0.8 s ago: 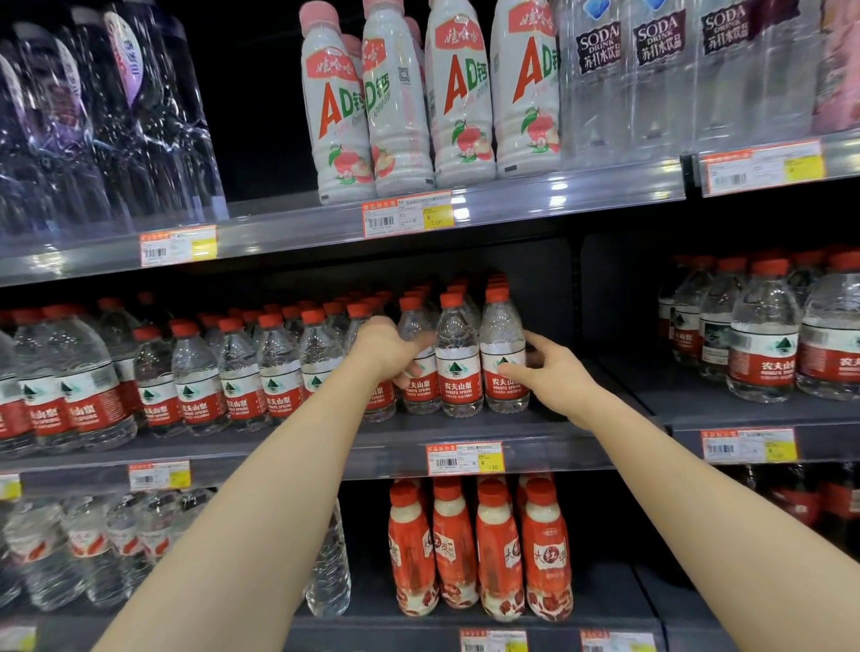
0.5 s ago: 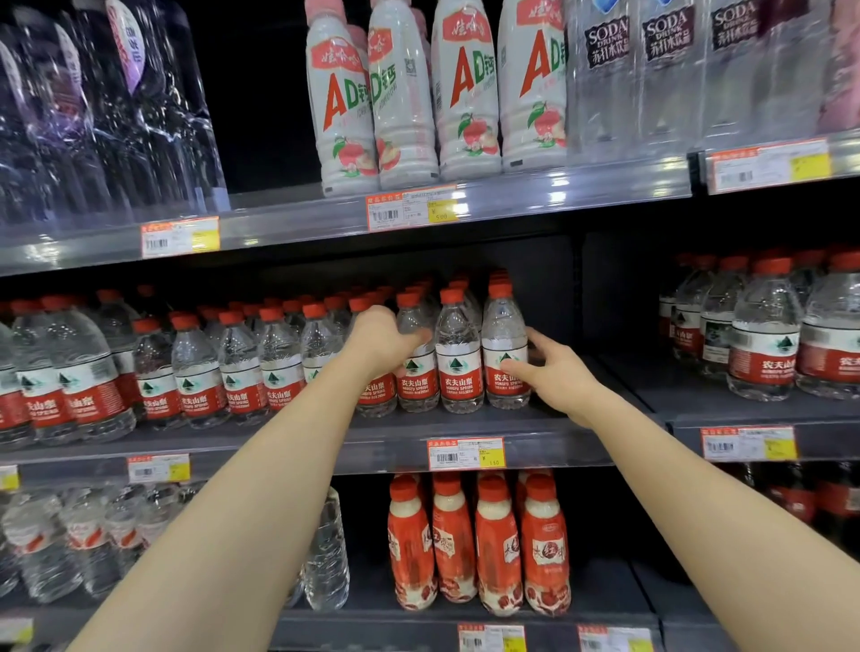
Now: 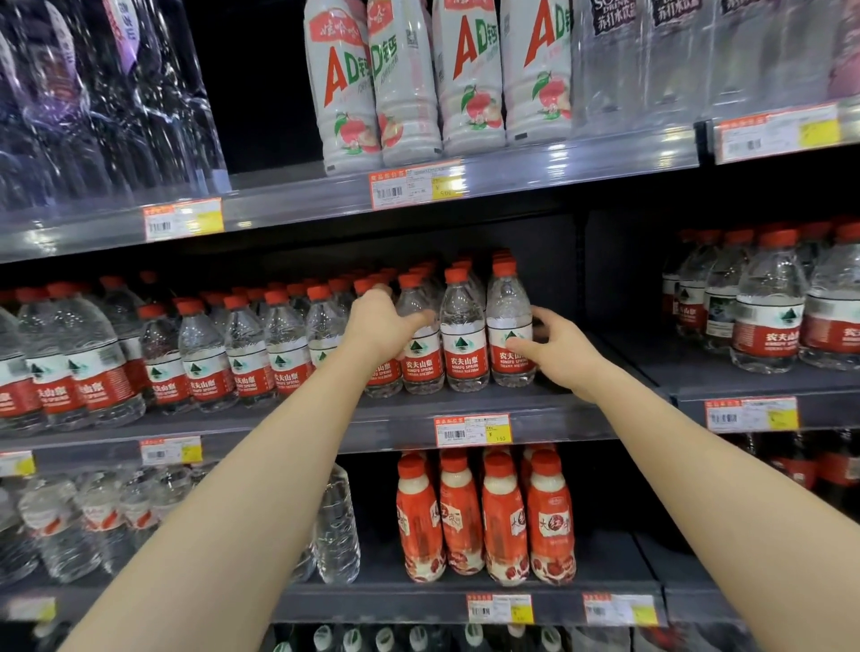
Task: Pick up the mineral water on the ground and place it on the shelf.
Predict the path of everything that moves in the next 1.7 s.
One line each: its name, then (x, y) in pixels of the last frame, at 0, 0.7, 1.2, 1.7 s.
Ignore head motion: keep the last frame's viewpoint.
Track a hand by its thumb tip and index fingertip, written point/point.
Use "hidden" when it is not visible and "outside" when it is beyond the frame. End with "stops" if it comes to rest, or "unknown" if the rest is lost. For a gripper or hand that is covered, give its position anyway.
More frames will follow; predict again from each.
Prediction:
left hand: (429, 311)/(396, 320) (391, 353)/(368, 358) (394, 375)/(362, 386) (391, 373)/(353, 371)
right hand: (507, 341)/(520, 306) (498, 351)/(526, 324) (501, 358)/(523, 336) (509, 360)/(528, 338)

